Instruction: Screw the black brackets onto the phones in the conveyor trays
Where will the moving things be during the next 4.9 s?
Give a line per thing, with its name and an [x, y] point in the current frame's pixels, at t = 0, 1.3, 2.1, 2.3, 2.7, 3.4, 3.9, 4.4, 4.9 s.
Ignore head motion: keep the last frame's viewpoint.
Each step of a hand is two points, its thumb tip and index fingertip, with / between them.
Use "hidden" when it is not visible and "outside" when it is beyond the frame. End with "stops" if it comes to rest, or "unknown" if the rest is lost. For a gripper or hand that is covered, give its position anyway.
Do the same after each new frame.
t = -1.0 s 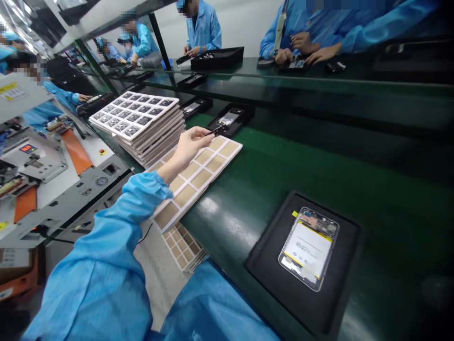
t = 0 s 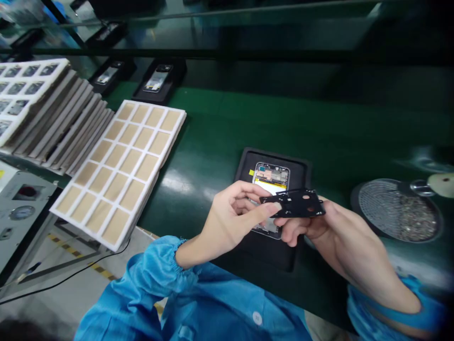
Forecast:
black plastic bracket: [294, 204] [305, 194] [290, 190] [283, 205] [274, 208] [278, 208] stops
black tray with phone: [270, 206] [270, 205] [267, 245] [265, 243] [269, 240] stops
left hand: [295, 216]/[267, 199] [235, 204]/[245, 181] [235, 239]/[251, 213] [242, 231]/[255, 212] [260, 240]/[265, 225] [265, 237]/[268, 218] [268, 238]/[270, 219] [288, 267]/[275, 218] [262, 207]/[275, 199]
right hand: [323, 206]/[286, 214] [314, 202]/[314, 185] [299, 217]/[300, 197] [291, 213]/[294, 201] [283, 213]/[278, 200] [288, 217]/[284, 201] [290, 215]/[288, 199] [291, 212]/[290, 196] [288, 210]/[280, 195]

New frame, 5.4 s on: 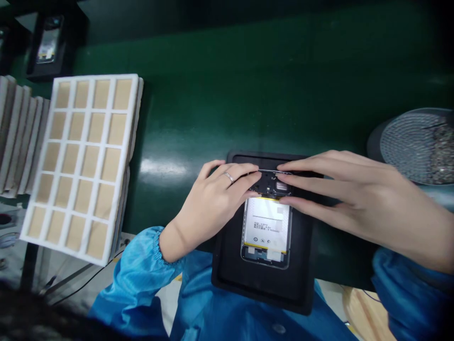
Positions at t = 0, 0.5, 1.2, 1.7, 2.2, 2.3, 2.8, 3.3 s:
cream electric screwdriver: hidden hidden outside outside outside [429, 168] [359, 176] [365, 188]
left hand: [254, 187]/[259, 175] [254, 186]/[260, 178] [298, 235]/[284, 188] [290, 231]/[283, 186] [296, 242]/[285, 190] [292, 241]/[286, 193] [290, 235]/[286, 197] [286, 236]/[282, 199]

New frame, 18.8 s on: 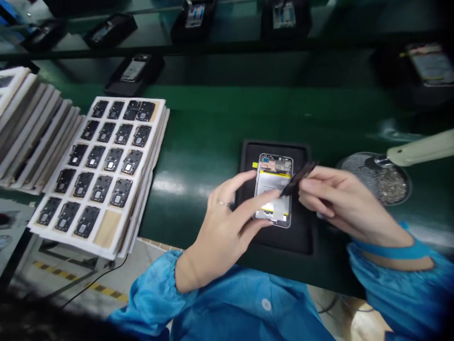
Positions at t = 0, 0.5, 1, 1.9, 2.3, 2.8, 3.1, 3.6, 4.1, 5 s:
black plastic bracket: [299, 178] [294, 177] [277, 192] [278, 190] [278, 189] [278, 190] [282, 191] [280, 193] [278, 203] [276, 193]
black tray with phone: [275, 194] [274, 223] [274, 229] stops
left hand: [264, 219]/[275, 194] [228, 248]/[255, 218] [270, 229]/[269, 208] [268, 232]/[272, 205] [269, 226]/[271, 204] [290, 238]/[277, 200] [274, 207]/[274, 191] [263, 197]/[274, 186] [259, 199]/[271, 204] [263, 197]/[271, 187]
right hand: [300, 184]/[297, 191] [295, 180]/[291, 165] [280, 197]/[267, 179] [287, 195]/[274, 178] [287, 194]/[275, 178] [286, 194]/[275, 178] [293, 188]/[279, 168] [294, 201]/[285, 181] unknown

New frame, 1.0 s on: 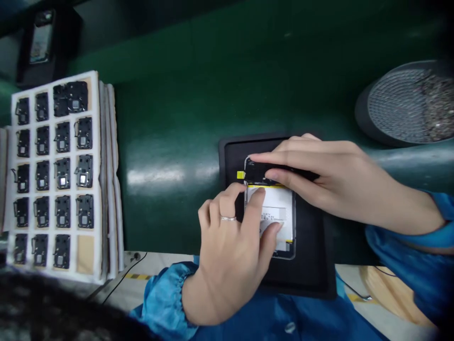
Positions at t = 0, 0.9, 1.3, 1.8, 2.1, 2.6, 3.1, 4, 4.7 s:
black plastic bracket: [268, 171] [268, 168] [269, 167] [269, 168] [275, 170] [272, 172] [272, 186] [268, 171] [272, 171]
left hand: [268, 220]/[263, 193] [266, 221]/[267, 186] [266, 216]/[265, 186] [295, 224]/[271, 181] [266, 195]/[264, 172] [251, 182]/[263, 164] [246, 186]/[263, 190] [252, 180]/[260, 164] [256, 178]/[263, 165]
right hand: [274, 177]/[252, 157] [282, 173]/[261, 152] [282, 171]/[262, 151] [281, 172]/[263, 151] [289, 163]/[265, 136] [294, 181]/[277, 154] unknown

